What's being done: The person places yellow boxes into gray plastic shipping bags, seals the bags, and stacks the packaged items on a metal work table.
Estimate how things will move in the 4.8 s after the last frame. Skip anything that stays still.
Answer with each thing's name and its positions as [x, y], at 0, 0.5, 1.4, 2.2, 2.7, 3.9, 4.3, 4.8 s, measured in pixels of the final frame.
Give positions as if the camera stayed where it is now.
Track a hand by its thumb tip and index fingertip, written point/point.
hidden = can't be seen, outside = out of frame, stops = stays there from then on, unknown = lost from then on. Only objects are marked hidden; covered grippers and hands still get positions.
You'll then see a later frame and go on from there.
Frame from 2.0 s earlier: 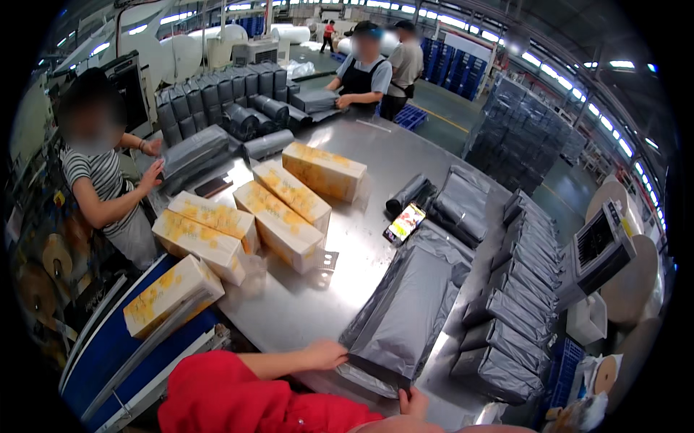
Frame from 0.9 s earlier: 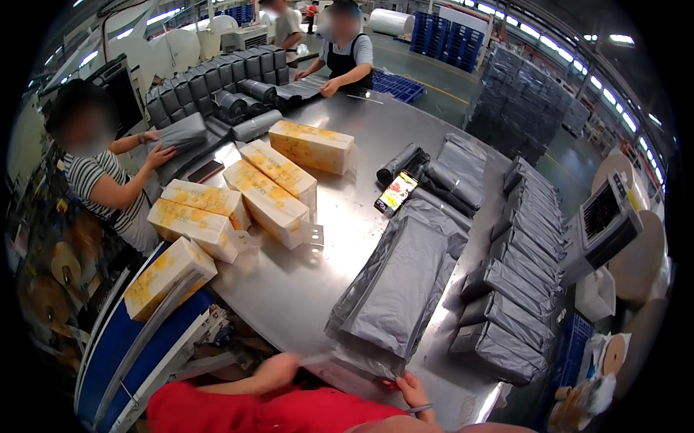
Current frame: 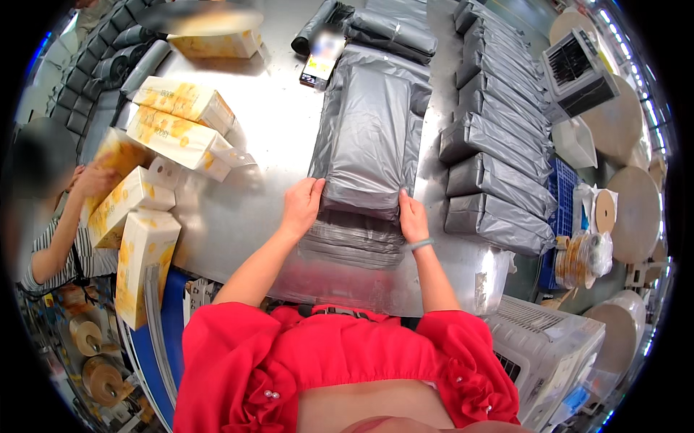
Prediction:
gray plastic shipping bag: [369, 141] [387, 131] [492, 257] stops
gray plastic shipping bag: hidden hidden [366, 153] [378, 116] [371, 131] [365, 166] [363, 170] [360, 175]
yellow floral box: [144, 265] [144, 265] [261, 159] [354, 251] [354, 248] hidden hidden hidden
left hand: [321, 185]/[315, 195] [367, 189]/[363, 162] [236, 190]/[234, 123] [339, 184]/[336, 178] [329, 193]/[327, 187] [389, 266]/[391, 252] [397, 275]/[397, 268] [248, 329]/[251, 322]
right hand: [401, 197]/[400, 210] [418, 185]/[405, 175] [398, 232]/[409, 200] [401, 198]/[403, 188] [401, 209]/[402, 205] [398, 264]/[395, 263] [401, 264]/[392, 259] [417, 279]/[406, 260]

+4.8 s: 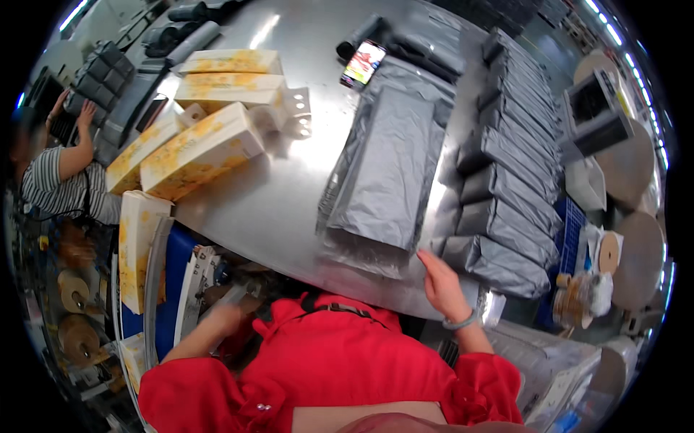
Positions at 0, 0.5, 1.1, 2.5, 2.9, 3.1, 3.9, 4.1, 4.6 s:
gray plastic shipping bag: [387, 168] [394, 160] [400, 152] [539, 114] [545, 115] stops
yellow floral box: [231, 62] [231, 62] [231, 62] [231, 62] [231, 62] [231, 62] [243, 17] outside outside
yellow floral box: [233, 93] [233, 93] [233, 93] [233, 93] [233, 93] [233, 93] [243, 37] [267, 12] outside
yellow floral box: [201, 152] [201, 152] [201, 152] [201, 152] [201, 152] [201, 152] [254, 76] [267, 44] [282, 14]
yellow floral box: [144, 152] [144, 152] [144, 152] [144, 152] [144, 152] [144, 152] [183, 78] [207, 47] [218, 24]
yellow floral box: [143, 249] [143, 249] [143, 249] [143, 249] [143, 249] [164, 205] [181, 112] [209, 73] [237, 40]
left hand: [248, 306]/[251, 300] [330, 222]/[329, 221] [354, 180]/[344, 187] [514, 102]/[526, 82] [233, 174]/[222, 132] [179, 208]/[163, 168] [190, 133]/[213, 103] [217, 89]/[241, 66] [251, 75]/[248, 45]
right hand: [427, 275]/[419, 254] [413, 249]/[410, 241] [423, 202]/[423, 217] [448, 152]/[454, 146] [356, 207]/[367, 181] [358, 217]/[369, 192] [283, 96]/[298, 63] [294, 55]/[309, 31] [359, 116]/[362, 93]

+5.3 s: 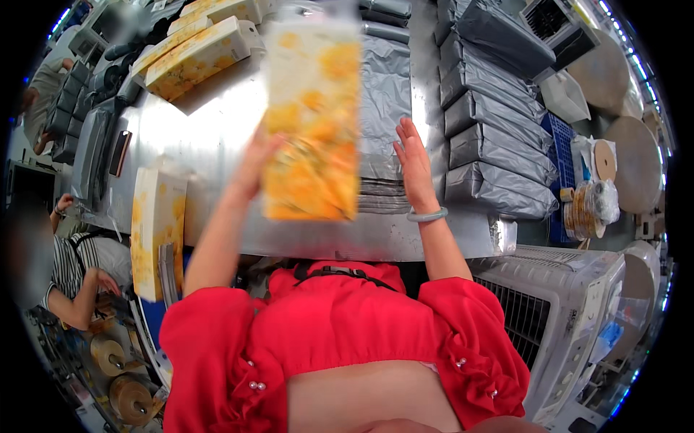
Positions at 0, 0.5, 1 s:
gray plastic shipping bag: [382, 114] [360, 103] [366, 95]
yellow floral box: [312, 124] [362, 220] [363, 216]
left hand: [284, 139]/[280, 119] [331, 148]/[332, 142] [334, 130]/[334, 129]
right hand: [393, 151]/[395, 130] [407, 151]/[401, 142] [403, 155]/[404, 150]

